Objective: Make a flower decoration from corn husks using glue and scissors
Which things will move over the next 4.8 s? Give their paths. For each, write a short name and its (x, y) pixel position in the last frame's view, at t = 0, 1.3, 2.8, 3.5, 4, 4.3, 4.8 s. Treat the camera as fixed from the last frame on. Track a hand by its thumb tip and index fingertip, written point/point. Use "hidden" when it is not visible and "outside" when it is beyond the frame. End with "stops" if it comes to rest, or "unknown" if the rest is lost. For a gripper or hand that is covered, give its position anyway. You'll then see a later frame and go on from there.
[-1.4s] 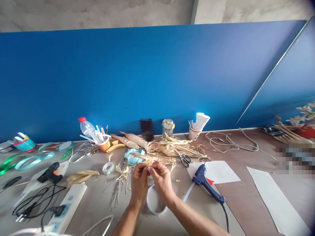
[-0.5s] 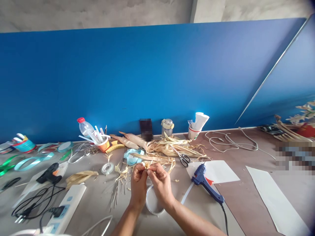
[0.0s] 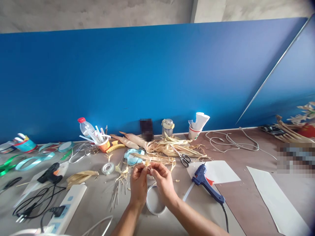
small corn husk flower: (148, 167) (149, 167) (143, 165) (142, 164) (141, 163) stops
left hand: (147, 167)/(145, 167) (150, 168)/(151, 166) (143, 167)/(145, 166) (142, 167)/(142, 166) (141, 166)/(139, 164) (140, 166)/(139, 165) (138, 165)/(137, 164)
right hand: (151, 169)/(150, 166) (153, 170)/(149, 172) (156, 153)/(152, 152) (149, 136)/(149, 137) (148, 138)/(148, 139) (149, 134)/(152, 130) (142, 131)/(153, 128)

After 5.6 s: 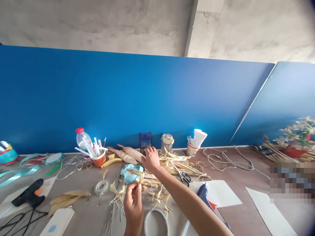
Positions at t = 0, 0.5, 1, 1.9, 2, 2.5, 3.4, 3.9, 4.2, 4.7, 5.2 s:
small corn husk flower: (140, 181) (140, 180) (141, 180) (139, 179) (139, 179) (139, 178) (139, 179) (140, 180) (144, 183) (148, 182) (148, 184)
left hand: (141, 185)/(139, 183) (140, 183)/(139, 183) (141, 184)/(139, 183) (141, 185)/(139, 183) (141, 185)/(139, 183) (141, 184)/(138, 182) (141, 184)/(139, 183) (142, 185)/(140, 184) (145, 185)/(145, 186) (147, 187)/(149, 186) (148, 187)/(148, 188)
right hand: (143, 156)/(145, 151) (146, 150)/(145, 146) (146, 153)/(147, 155) (146, 155)/(147, 157) (146, 155)/(147, 157) (144, 155)/(145, 154) (144, 155)/(146, 155) (147, 165)/(145, 163) (150, 189)/(145, 186) (154, 178)/(152, 180) (151, 182)/(152, 185)

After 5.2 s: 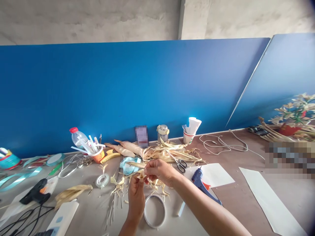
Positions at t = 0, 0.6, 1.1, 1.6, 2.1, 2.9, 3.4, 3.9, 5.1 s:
small corn husk flower: (142, 174) (141, 174) (142, 173) (141, 174) (144, 173) (145, 172) (147, 172) (143, 170) (146, 169)
right hand: (144, 172)/(146, 174) (142, 170)/(145, 173) (144, 169)/(146, 173) (146, 176)/(146, 175) (146, 178)/(145, 175) (147, 174)/(147, 176) (147, 174)/(149, 179) (148, 171)/(145, 173) (146, 173)/(147, 181)

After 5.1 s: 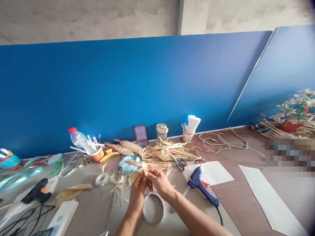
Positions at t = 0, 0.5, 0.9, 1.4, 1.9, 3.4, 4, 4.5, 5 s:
small corn husk flower: (145, 168) (143, 168) (145, 170) (149, 174) (152, 178) (153, 182) (148, 175) (143, 175) (141, 175)
left hand: (147, 176)/(150, 180) (147, 176)/(149, 176) (148, 177)/(150, 176) (148, 178)/(152, 179) (152, 183)/(154, 177) (153, 184)/(158, 188) (148, 178)/(150, 182) (143, 178)/(144, 178) (142, 178)/(144, 181)
right hand: (144, 173)/(146, 180) (145, 175)/(142, 180) (143, 177)/(141, 179) (151, 168)/(149, 172) (152, 170)/(151, 175) (152, 177)/(152, 179) (154, 168)/(153, 166) (147, 176)/(148, 181) (144, 181)/(145, 186)

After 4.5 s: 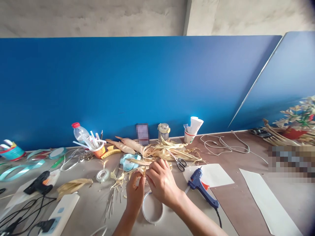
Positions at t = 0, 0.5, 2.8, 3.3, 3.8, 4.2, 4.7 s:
right hand: (148, 173)/(149, 178) (145, 178)/(146, 184) (151, 171)/(148, 173) (144, 176)/(142, 172) (148, 172)/(145, 172) (145, 176)/(144, 178) (147, 171)/(146, 175)

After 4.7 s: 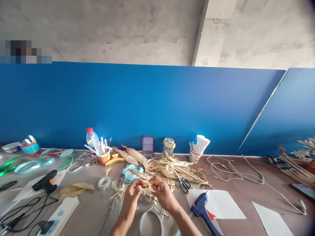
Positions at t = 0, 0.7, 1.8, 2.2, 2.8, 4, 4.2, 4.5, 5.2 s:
left hand: (141, 185)/(143, 183) (146, 186)/(145, 192) (146, 186)/(145, 191) (147, 187)/(146, 192) (142, 185)/(144, 185) (144, 188)/(143, 190) (143, 188)/(143, 188) (143, 188)/(144, 189) (144, 185)/(145, 185)

